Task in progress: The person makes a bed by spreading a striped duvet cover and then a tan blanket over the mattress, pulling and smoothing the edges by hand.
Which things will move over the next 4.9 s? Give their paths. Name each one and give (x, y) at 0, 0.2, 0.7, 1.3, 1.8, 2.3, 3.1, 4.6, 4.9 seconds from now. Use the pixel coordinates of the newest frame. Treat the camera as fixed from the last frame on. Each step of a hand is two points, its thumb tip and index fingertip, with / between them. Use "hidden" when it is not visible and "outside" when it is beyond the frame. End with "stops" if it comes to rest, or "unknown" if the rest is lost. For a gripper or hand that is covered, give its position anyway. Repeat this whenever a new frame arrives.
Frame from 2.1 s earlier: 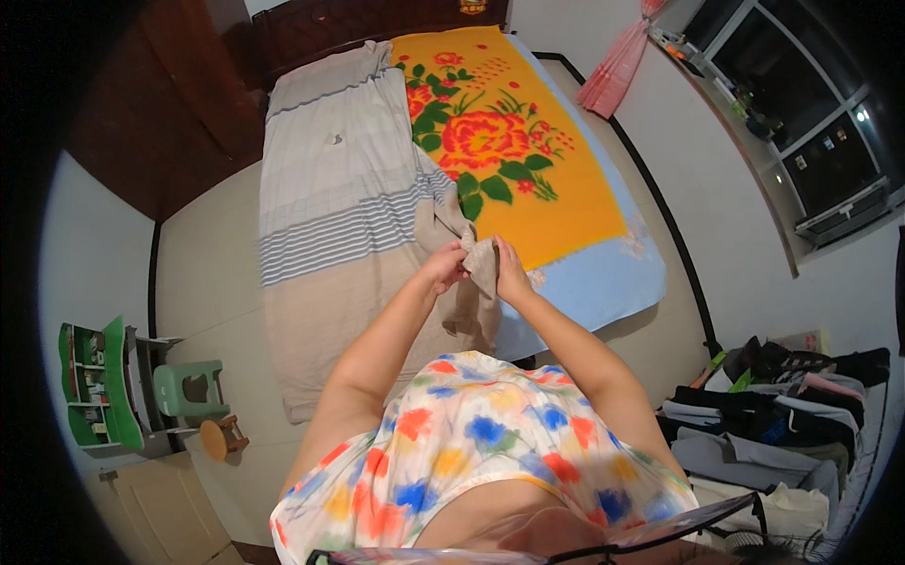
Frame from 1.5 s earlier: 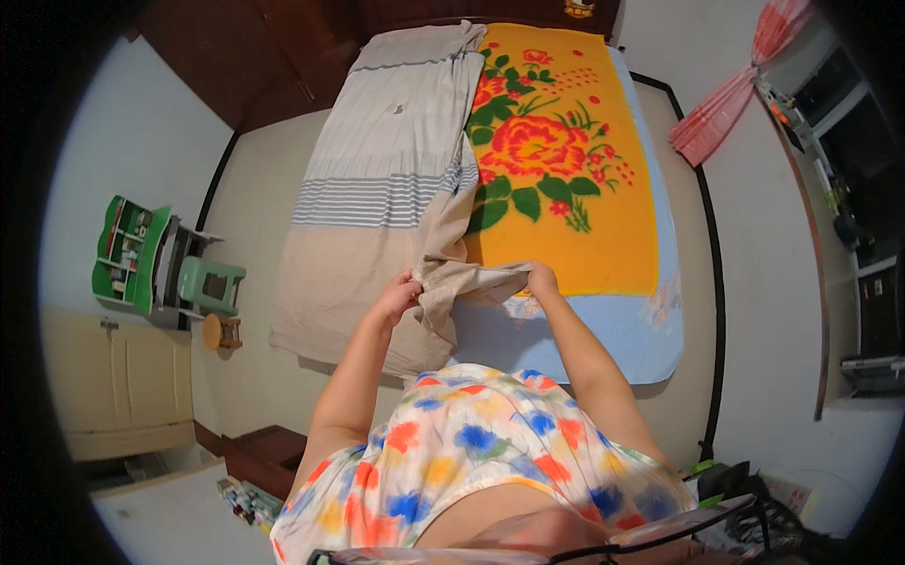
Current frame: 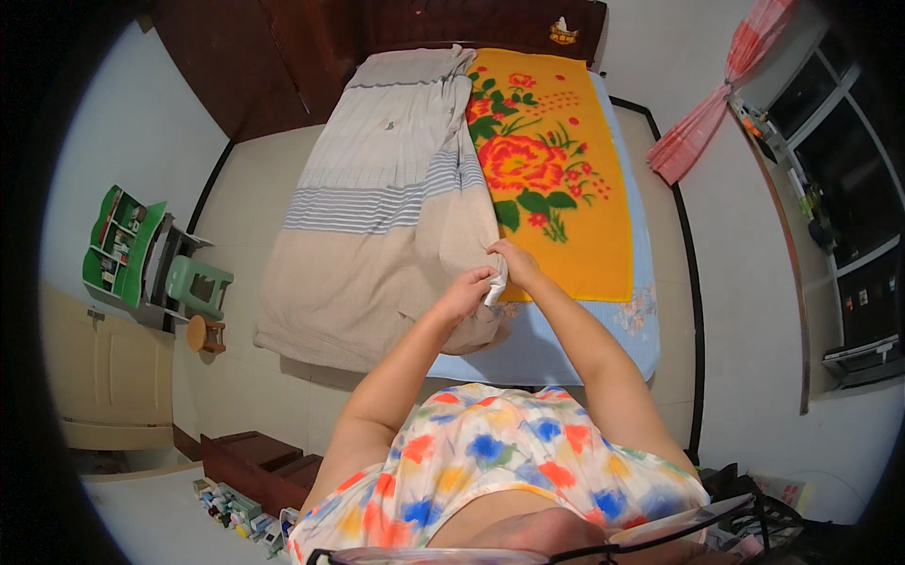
striped beige and white duvet cover: (396, 186) (416, 183) (499, 174) (560, 197) (543, 205) (563, 194) (606, 166) (545, 153) (539, 149)
left hand: (493, 287)/(504, 282) (524, 288)/(535, 285) (602, 298)/(610, 294) (635, 328)/(617, 314) (624, 336)/(607, 322) (640, 302)/(620, 290) (667, 315)/(655, 308) (640, 384)/(636, 388) (639, 383)/(634, 392)
right hand: (502, 259)/(492, 253) (540, 250)/(530, 243) (614, 261)/(604, 252) (630, 325)/(625, 300) (648, 348)/(643, 324) (650, 298)/(642, 279) (645, 300)/(641, 288) (608, 217)/(604, 216) (608, 193)/(606, 192)

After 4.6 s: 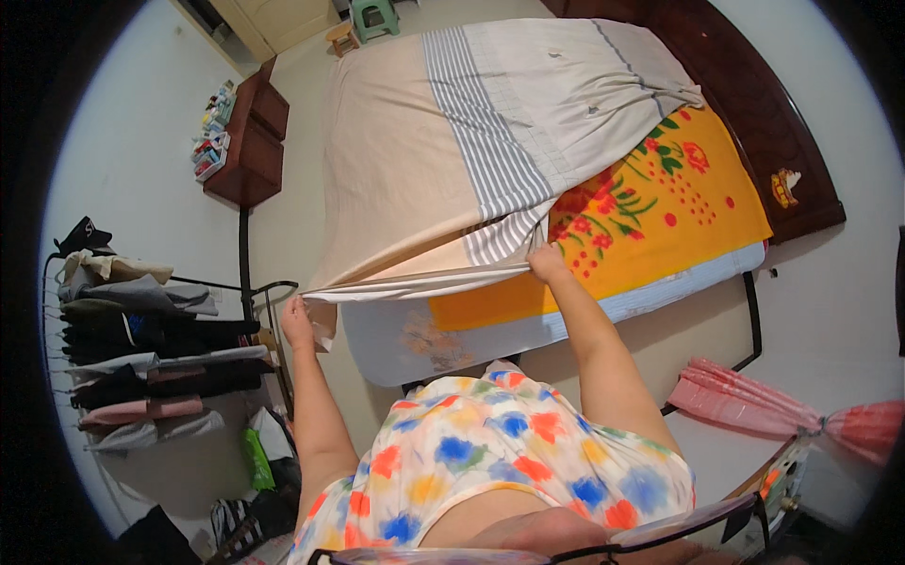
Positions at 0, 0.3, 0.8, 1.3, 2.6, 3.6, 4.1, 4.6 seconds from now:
striped beige and white duvet cover: (523, 127) (538, 129) (539, 134) (560, 131) (575, 137) (645, 141) (659, 133) (620, 130)
left hand: (297, 297)/(301, 301) (322, 322)/(318, 323) (560, 289)/(557, 266) (580, 266)/(581, 260) (541, 269)/(538, 261) (686, 214)/(689, 214) (657, 217)/(657, 207) (611, 237)/(608, 229)
right hand: (534, 267)/(533, 262) (558, 252)/(561, 251) (561, 271)/(565, 267) (582, 271)/(578, 260) (720, 262)/(720, 263) (690, 229)/(689, 226) (698, 210)/(696, 202) (741, 189)/(740, 188)

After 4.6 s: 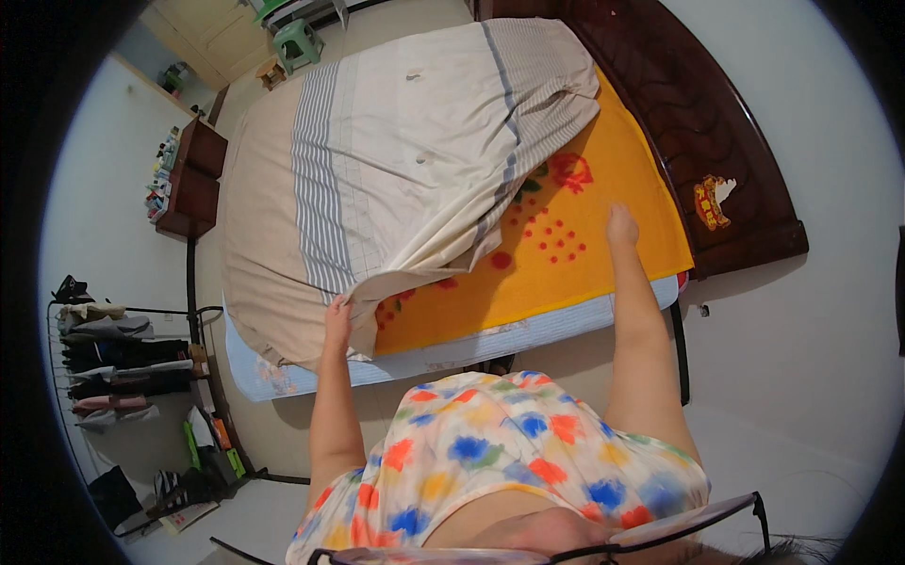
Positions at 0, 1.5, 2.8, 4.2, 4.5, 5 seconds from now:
striped beige and white duvet cover: (378, 175) (365, 172) (452, 155) (455, 178) (465, 174) (469, 168)
left hand: (349, 300)/(353, 290) (390, 272)/(387, 257) (543, 234)/(545, 221) (606, 335)/(594, 332) (595, 367)/(582, 363) (580, 339)/(573, 332)
right hand: (608, 211)/(609, 210) (557, 205)/(555, 200) (540, 235)/(539, 225) (720, 327)/(721, 316) (692, 358)/(695, 348) (663, 335)/(663, 331)

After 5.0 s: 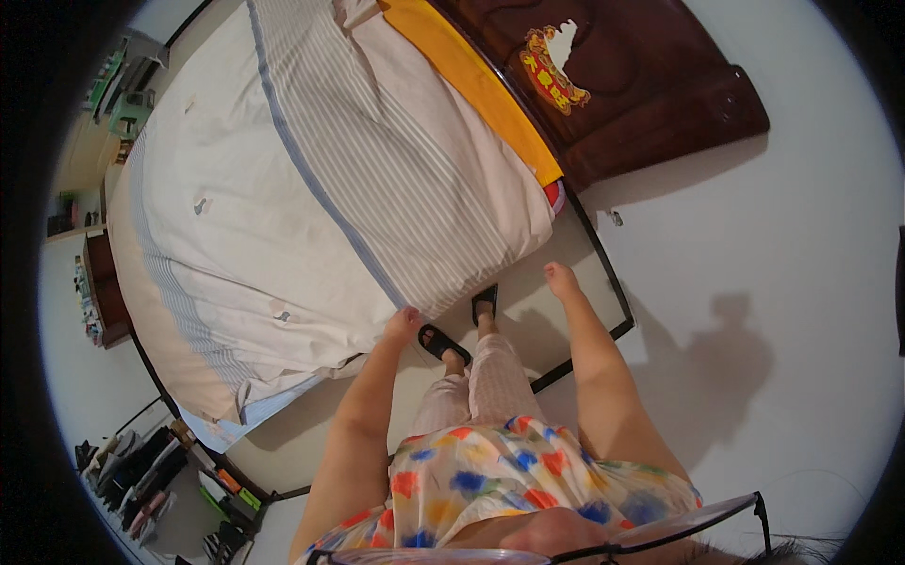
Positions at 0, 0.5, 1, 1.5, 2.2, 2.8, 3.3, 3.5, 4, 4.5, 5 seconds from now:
striped beige and white duvet cover: (212, 212) (229, 200) (243, 169) (218, 179) (227, 176) (237, 157) (235, 165) (234, 157) (231, 178) (235, 167) (245, 161)
left hand: (421, 322)/(415, 313) (449, 274)/(438, 261) (465, 271)/(453, 252) (428, 244)/(413, 221) (321, 161)/(306, 163) (320, 163)/(304, 165) (322, 165)/(306, 167) (326, 164)/(309, 165) (325, 167)/(307, 169) (326, 166)/(309, 168) (320, 162)/(303, 165)
right hand: (547, 275)/(548, 269) (520, 186)/(526, 183) (537, 176)/(542, 163) (519, 175)/(532, 149) (447, 86)/(447, 84) (429, 46)/(436, 45) (438, 39)/(442, 22) (406, 17)/(415, 5) outside (430, 70)/(429, 49) (481, 119)/(490, 98)

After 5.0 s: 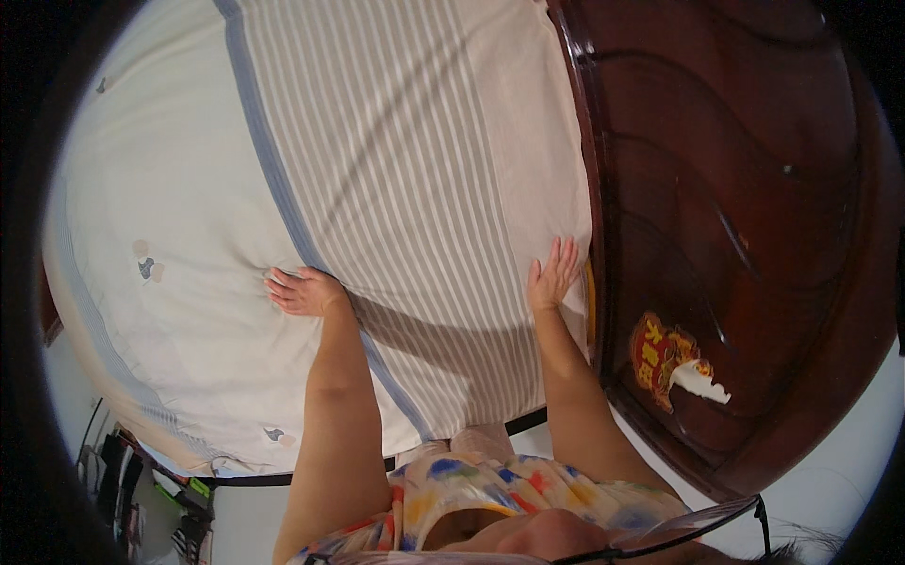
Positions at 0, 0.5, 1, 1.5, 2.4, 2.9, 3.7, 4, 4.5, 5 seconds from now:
striped beige and white duvet cover: (181, 247) (224, 298) (249, 380) (274, 382) (367, 422) (277, 425) (223, 381) (215, 359) (223, 384) (222, 372)
left hand: (298, 269)/(273, 270) (288, 256)/(260, 259) (407, 405)/(384, 388) (396, 406)/(374, 375) (376, 396)/(357, 361) (385, 437)/(380, 429) (366, 453)/(366, 452) (374, 451)/(376, 447) (360, 450)/(354, 439) (287, 464)/(272, 455)
right hand: (536, 261)/(561, 239) (531, 249)/(556, 227) (511, 332)/(523, 313) (565, 368)/(582, 356) (540, 376)/(557, 364) (547, 369)/(535, 359) (547, 386)/(550, 386) (555, 381)/(556, 378) (450, 410)/(452, 401) (367, 417)/(362, 399)

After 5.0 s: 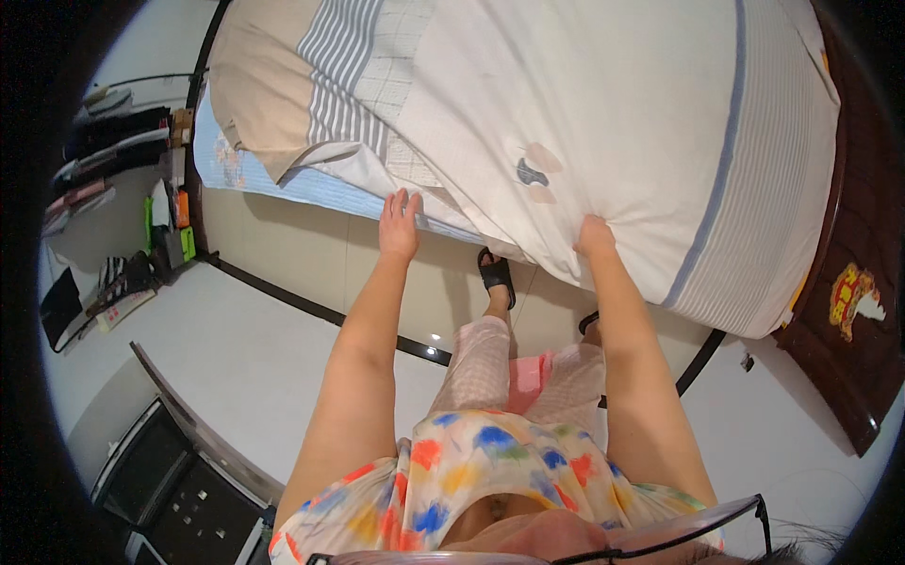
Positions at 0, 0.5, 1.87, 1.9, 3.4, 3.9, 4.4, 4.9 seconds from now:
striped beige and white duvet cover: (509, 64) (517, 69) (520, 14) (516, 13) outside (445, 1) outside outside
left hand: (414, 230)/(420, 197) (409, 221)/(408, 207) (391, 216)/(376, 178) (389, 218)/(375, 180) (255, 196)/(258, 195) (254, 216)/(253, 207) (271, 184)/(266, 154) (269, 196)/(275, 165)
right hand: (578, 247)/(591, 225) (589, 258)/(601, 229) (589, 252)/(603, 246) (582, 244)/(596, 240) (398, 170)/(418, 137) (395, 173)/(419, 135) (406, 173)/(427, 134) (398, 177)/(426, 140)

